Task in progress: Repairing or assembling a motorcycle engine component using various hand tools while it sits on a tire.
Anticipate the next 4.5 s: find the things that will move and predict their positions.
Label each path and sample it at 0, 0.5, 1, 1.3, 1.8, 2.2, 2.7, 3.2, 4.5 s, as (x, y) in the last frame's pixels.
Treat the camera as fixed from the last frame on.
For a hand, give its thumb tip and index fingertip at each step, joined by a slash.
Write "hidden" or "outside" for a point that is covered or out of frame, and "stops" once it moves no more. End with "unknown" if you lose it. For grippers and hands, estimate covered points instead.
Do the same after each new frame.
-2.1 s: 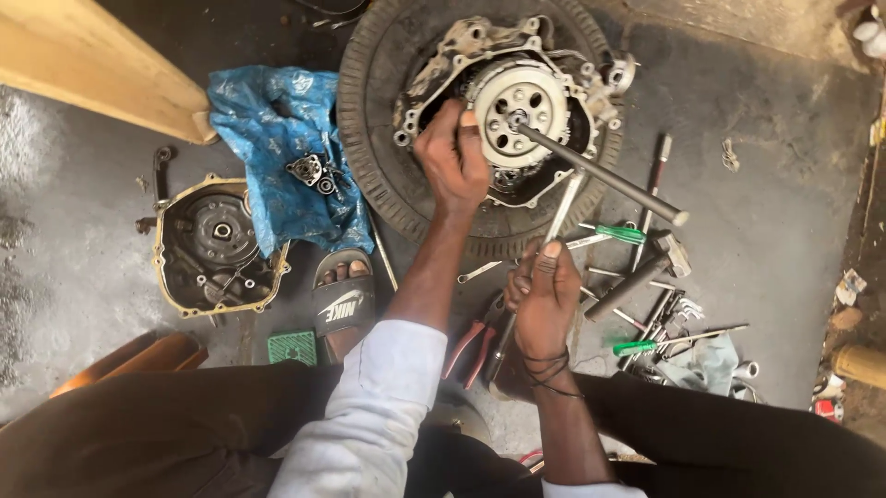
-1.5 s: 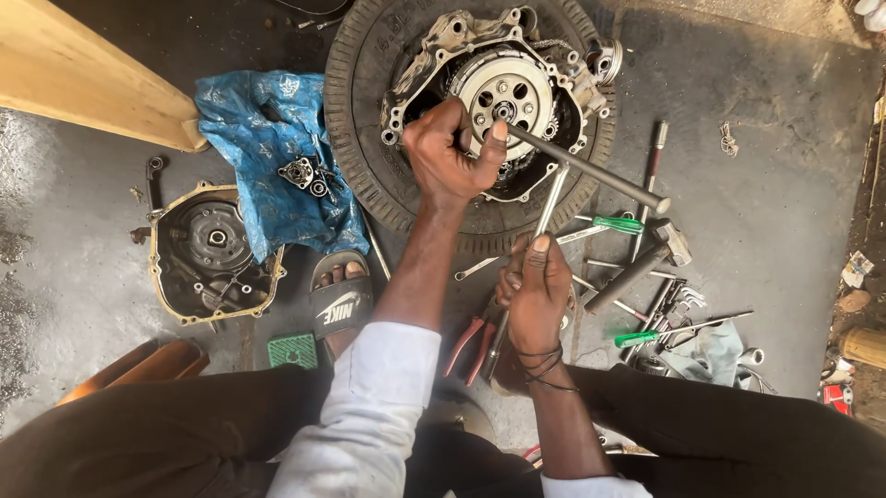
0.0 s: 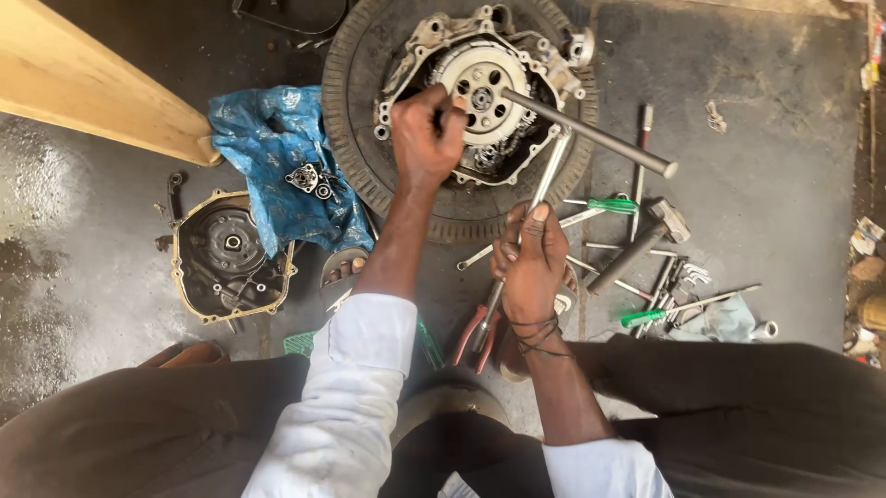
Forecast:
steel T-handle socket wrench: (551, 169) (587, 178) (573, 186) (487, 211) (496, 221) (486, 211) (549, 218) (666, 224) (597, 188)
left hand: (452, 102)/(444, 120) (410, 104)/(398, 110) (428, 123)/(382, 86) (444, 136)/(386, 90) (425, 134)/(391, 96) (426, 135)/(391, 97) (426, 134)/(392, 96) (423, 130)/(389, 92) (421, 130)/(385, 88)
right hand: (543, 210)/(513, 221) (581, 210)/(539, 225) (572, 212)/(529, 229) (489, 233)/(482, 235) (490, 253)/(488, 262) (490, 238)/(491, 255) (516, 231)/(504, 233) (786, 215)/(687, 267) (737, 209)/(639, 238)

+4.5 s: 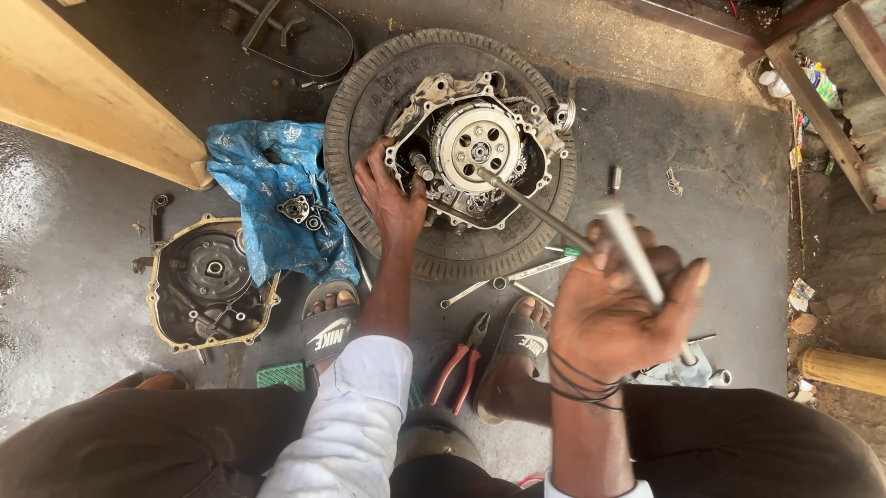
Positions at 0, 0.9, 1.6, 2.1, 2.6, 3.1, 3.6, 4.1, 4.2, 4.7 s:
steel T-handle socket wrench: (588, 246) (601, 211) (617, 188) (583, 162) (580, 177) (620, 204) (619, 219) (590, 233) (599, 229) (572, 235)
left hand: (419, 179)/(390, 140) (419, 178)/(389, 136) (417, 181)/(389, 137) (417, 185)/(392, 138) (422, 186)/(393, 140) (417, 181)/(389, 143) (436, 218)/(396, 211) (506, 305)/(505, 297) (490, 320)/(493, 308) (482, 325)/(487, 309)
right hand: (707, 272)/(626, 293) (679, 230)/(623, 239) (695, 156)/(695, 152) (601, 161)/(584, 128) (608, 142)/(602, 67) (696, 192)/(750, 144) (687, 218)/(732, 186) (642, 202)/(686, 165) (643, 202)/(689, 144) (619, 236)/(624, 178)

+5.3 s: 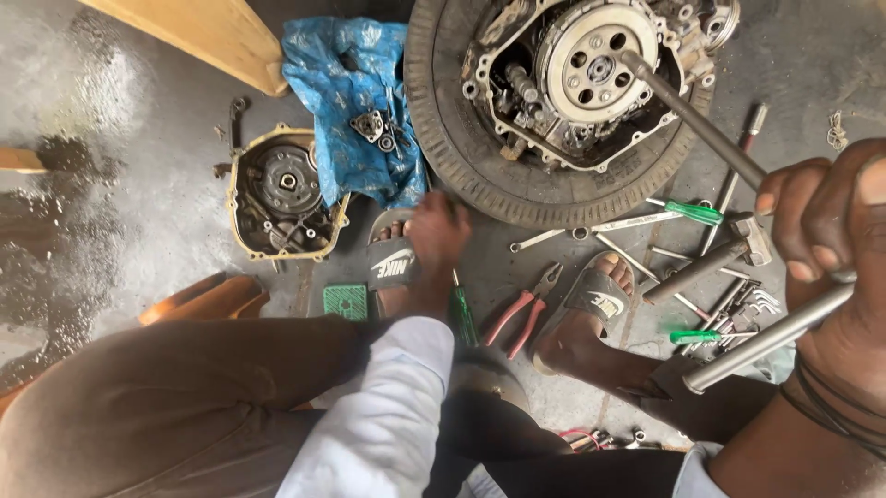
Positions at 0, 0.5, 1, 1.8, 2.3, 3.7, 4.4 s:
steel T-handle socket wrench: (759, 180) (746, 162) (755, 178) (784, 179) (832, 181) (773, 195) (812, 194)
small thin metal piece: hidden hidden (366, 115) (508, 28) stops
left hand: (457, 204)/(445, 200) (377, 125)/(377, 121) (371, 98)/(370, 109) (513, 65)/(521, 48) (492, 56)/(511, 48) (497, 53)/(496, 48) (497, 56)/(492, 58)
right hand: (871, 170)/(825, 265) (875, 184)/(844, 269) outside/(845, 268) outside outside (868, 196)/outside outside

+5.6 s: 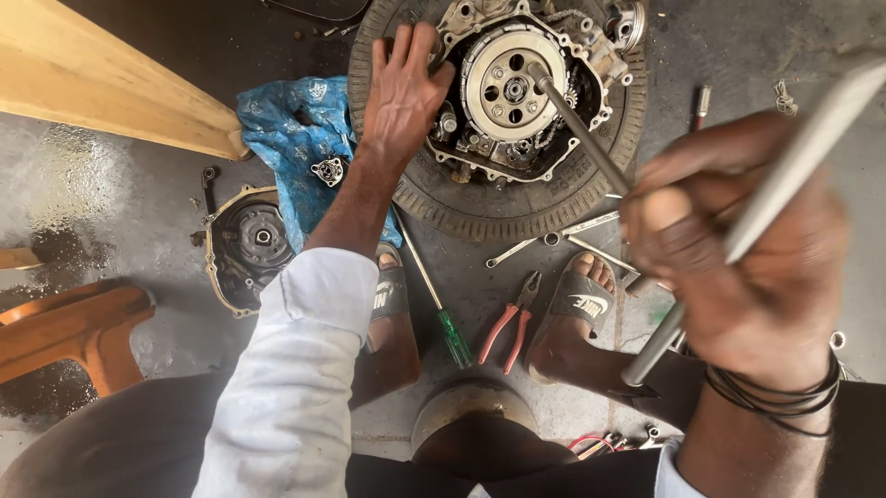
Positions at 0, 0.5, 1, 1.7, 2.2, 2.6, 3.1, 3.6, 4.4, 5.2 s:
steel T-handle socket wrench: (630, 194) (637, 190) (632, 190) (631, 194) (641, 183) (698, 179) (692, 199) (685, 186) (693, 88) (685, 24)
green-handled reversible screwdriver: (656, 202) (656, 202) (656, 202) (656, 202) (656, 202) (656, 202) (656, 202) (656, 202) (656, 202) (690, 229)
small thin metal piece: (440, 53) (425, 66) (421, 57) hidden hidden hidden hidden hidden hidden hidden
left hand: (439, 70)/(433, 63) (423, 87)/(424, 95) (428, 80)/(432, 76) (330, 167)/(315, 167) (323, 28)/(317, 19) (635, 146)/(644, 109) (686, 160)/(706, 123) (676, 169)/(685, 133) (635, 259)/(638, 236) (651, 235)/(668, 217)
right hand: (665, 192)/(670, 165) (678, 182)/(691, 157) (663, 181)/(674, 157) (688, 168)/(700, 148) (758, 148)/(736, 161) (783, 174)/(746, 188) (771, 174)/(842, 95) (728, 217)/(743, 103) (759, 105)/outside (772, 95)/outside

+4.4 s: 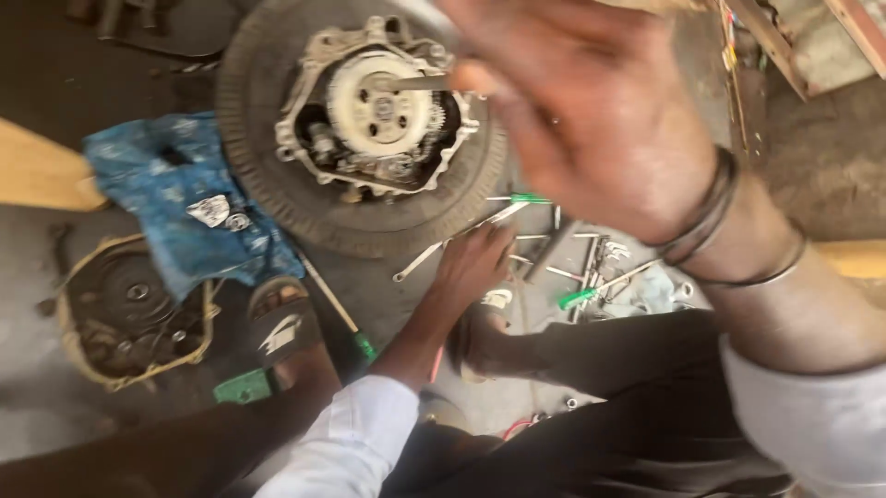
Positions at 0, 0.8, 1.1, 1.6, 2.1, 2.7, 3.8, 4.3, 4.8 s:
steel T-handle socket wrench: (464, 83) (464, 51) (556, 17) (504, 57) (483, 74) (401, 127) (432, 117) (517, 141) (509, 135)
green-handled reversible screwdriver: (523, 198) (541, 187) (472, 138) (278, 98) (293, 106) (295, 114) (252, 114) (88, 44) outside
left hand: (507, 253)/(505, 234) (519, 236)/(527, 218) (453, 231)/(446, 206) (316, 118)/(297, 90) (323, 126)/(310, 103) (316, 133)/(315, 109) (319, 129)/(303, 104) (267, 87)/(243, 75) (245, 73)/(246, 69)
right hand: (510, 93)/(476, 17) (532, 95)/(505, 15) outside (517, 12)/outside (495, 45)/outside (468, 158)/(402, 103) (488, 132)/(421, 67) (558, 128)/(545, 80) unknown

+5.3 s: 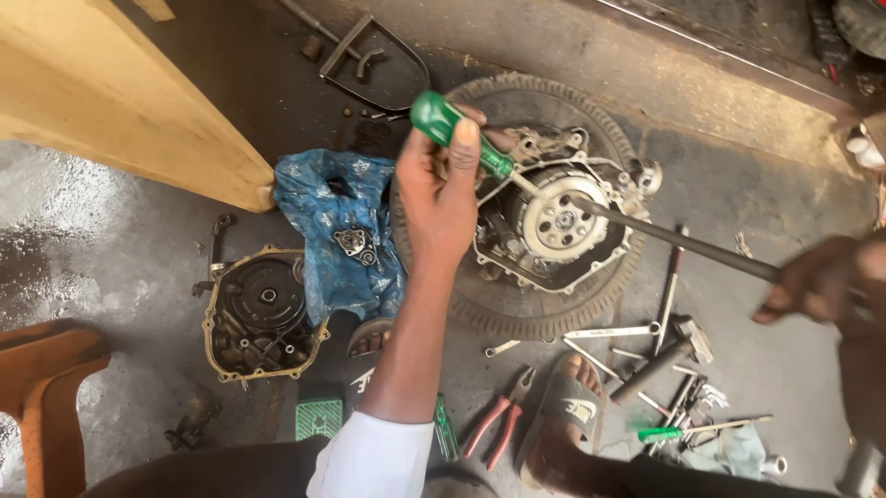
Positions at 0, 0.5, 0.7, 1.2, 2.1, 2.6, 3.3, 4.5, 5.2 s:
steel T-handle socket wrench: (758, 315) (790, 331) (762, 291) (634, 317) (853, 307) (885, 300) (851, 286) (791, 304) (798, 334)
green-handled reversible screwdriver: (478, 148) (661, 295) (656, 283) (254, 405) (641, 216) (652, 235) (722, 274) (500, 226) (520, 218)
left hand: (472, 132)/(481, 127) (743, 299)/(694, 244) (786, 309)/(736, 286) (515, 183)/(560, 238) (611, 189)/(602, 197) (623, 199)/(630, 219) (729, 282)/(709, 236) (490, 233)/(502, 206) (507, 225)/(528, 202)

